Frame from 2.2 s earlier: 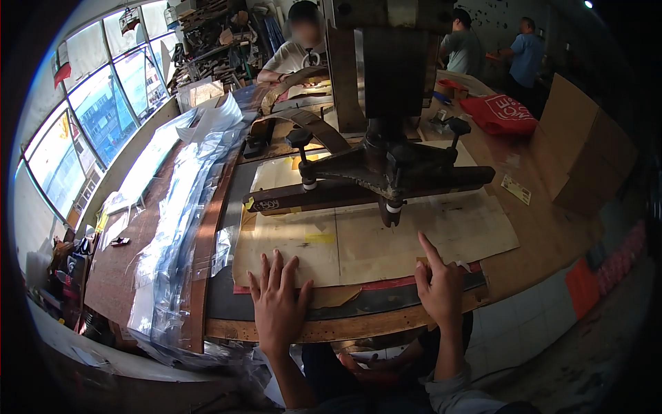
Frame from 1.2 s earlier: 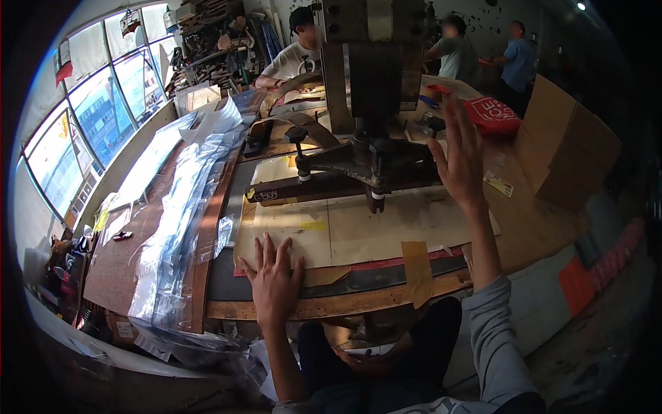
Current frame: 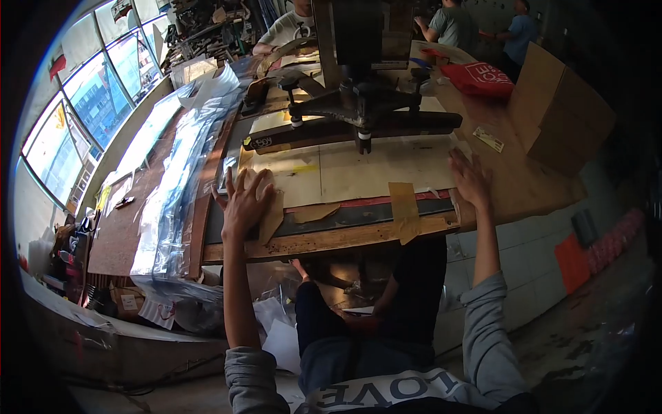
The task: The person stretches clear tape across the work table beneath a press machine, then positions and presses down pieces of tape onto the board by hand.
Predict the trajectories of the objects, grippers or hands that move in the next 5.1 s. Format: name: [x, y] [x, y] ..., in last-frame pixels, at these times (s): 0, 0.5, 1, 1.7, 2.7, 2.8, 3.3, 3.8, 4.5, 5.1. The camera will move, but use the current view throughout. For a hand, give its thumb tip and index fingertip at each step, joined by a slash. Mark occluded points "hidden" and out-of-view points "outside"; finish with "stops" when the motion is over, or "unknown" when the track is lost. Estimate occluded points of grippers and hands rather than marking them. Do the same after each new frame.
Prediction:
left hand: [270, 187]/[262, 173] [269, 188]/[257, 174] [265, 188]/[240, 177] [259, 193]/[243, 181] [260, 202]/[244, 188] stops

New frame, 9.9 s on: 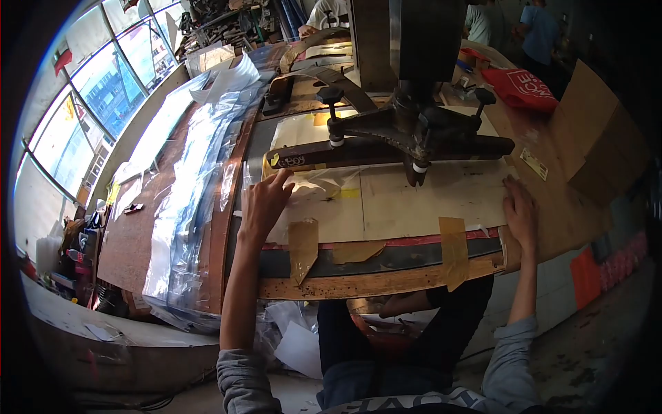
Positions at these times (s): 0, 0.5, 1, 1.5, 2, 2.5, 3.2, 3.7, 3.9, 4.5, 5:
clear plastic film strip: [393, 187] [395, 187] [398, 187] [395, 188] [381, 188] [375, 190] [381, 195] [408, 270] [411, 292] [406, 295] [410, 299]
left hand: [291, 186]/[287, 178] [303, 179]/[303, 170] [310, 184]/[309, 177] [293, 186]/[295, 179] [232, 191]/[232, 187] [219, 205]/[220, 185] [237, 209]/[242, 204] [267, 298]/[274, 284] [276, 300]/[279, 290] [313, 304]/[311, 284] [332, 300]/[334, 283]
right hand: [509, 198]/[509, 181] [508, 198]/[508, 182] [509, 198]/[508, 182] [509, 198]/[508, 181] [508, 198]/[508, 181] [507, 200]/[507, 181] [509, 183]/[507, 174] [557, 247]/[559, 235] [558, 258]/[561, 246] [558, 260]/[561, 251] [549, 267]/[554, 255]

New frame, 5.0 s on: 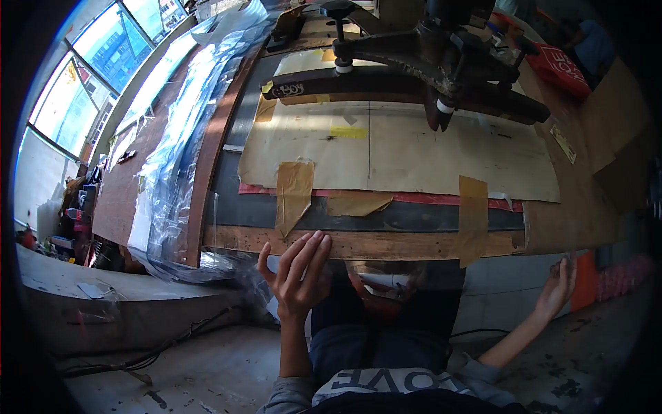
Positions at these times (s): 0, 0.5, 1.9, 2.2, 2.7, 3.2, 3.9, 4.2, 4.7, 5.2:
clear plastic film strip: [414, 269] [408, 278] [405, 275] [406, 279] [408, 285] [407, 290] [401, 276] [419, 227] [410, 161] [405, 148]
left hand: [322, 259]/[326, 239] [312, 254]/[318, 248] [225, 252]/[231, 253] [211, 253]/[214, 257] [192, 262]/[191, 263] [197, 258]/[198, 260] [233, 247]/[234, 253] [235, 194]/[234, 195] [309, 184]/[297, 143] [245, 182]/[263, 149]
right hand: [566, 262]/[572, 250] [564, 267]/[566, 256] [547, 265]/[546, 259] [549, 267]/[546, 267] [544, 281]/[539, 279] [552, 272]/[544, 279] [559, 266]/[555, 265] [575, 222]/[571, 221] [538, 185]/[541, 169] [535, 177]/[535, 159]

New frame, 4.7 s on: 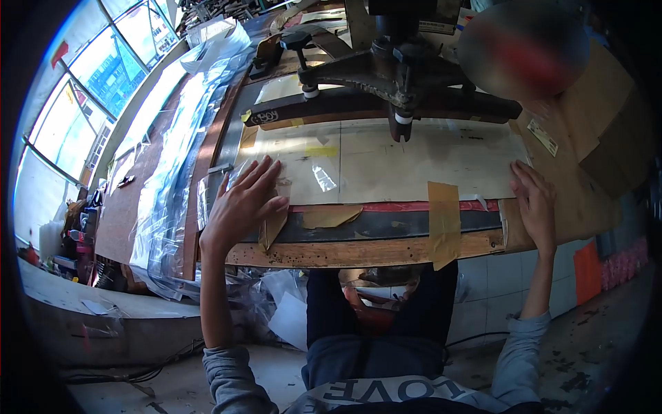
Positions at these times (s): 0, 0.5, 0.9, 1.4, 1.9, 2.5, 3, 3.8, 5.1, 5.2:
clear plastic film strip: [378, 173] [371, 161] [355, 148] [362, 145] [374, 145] [359, 141] [352, 138] [351, 132] stops
left hand: [287, 202]/[275, 165] [232, 203]/[246, 172] [208, 167]/[229, 145] [222, 153]/[238, 137] [219, 153]/[238, 131] [212, 153]/[217, 134] [206, 146]/[207, 130] [210, 146]/[210, 137] [206, 151]/[207, 143] [206, 151]/[207, 143]
right hand: [513, 182]/[516, 166] [510, 174]/[509, 156] [500, 173]/[496, 152] [498, 167]/[499, 143] [505, 158]/[512, 145] [511, 156]/[507, 146] [511, 155]/[507, 144] [512, 155]/[508, 142] stops

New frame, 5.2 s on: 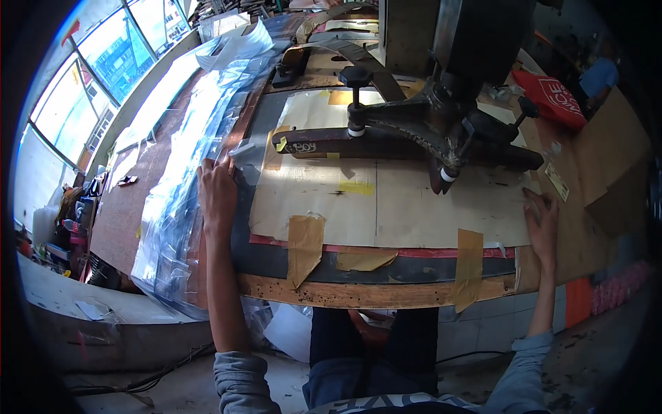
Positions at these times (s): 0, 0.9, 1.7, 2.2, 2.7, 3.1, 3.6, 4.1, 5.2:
left hand: [225, 167]/[226, 157] [219, 169]/[215, 156] [211, 171]/[210, 158] [210, 169]/[210, 159] [209, 168]/[209, 159] [209, 168]/[209, 159] [277, 205]/[275, 182] [345, 248]/[343, 227] [257, 193]/[260, 174]
right hand: [529, 208]/[529, 191] [530, 210]/[531, 192] [532, 210]/[531, 192] [534, 210]/[531, 192] [536, 211]/[531, 191] [536, 211]/[531, 191] [527, 220]/[528, 199] [470, 245]/[477, 228] [472, 244]/[478, 229]

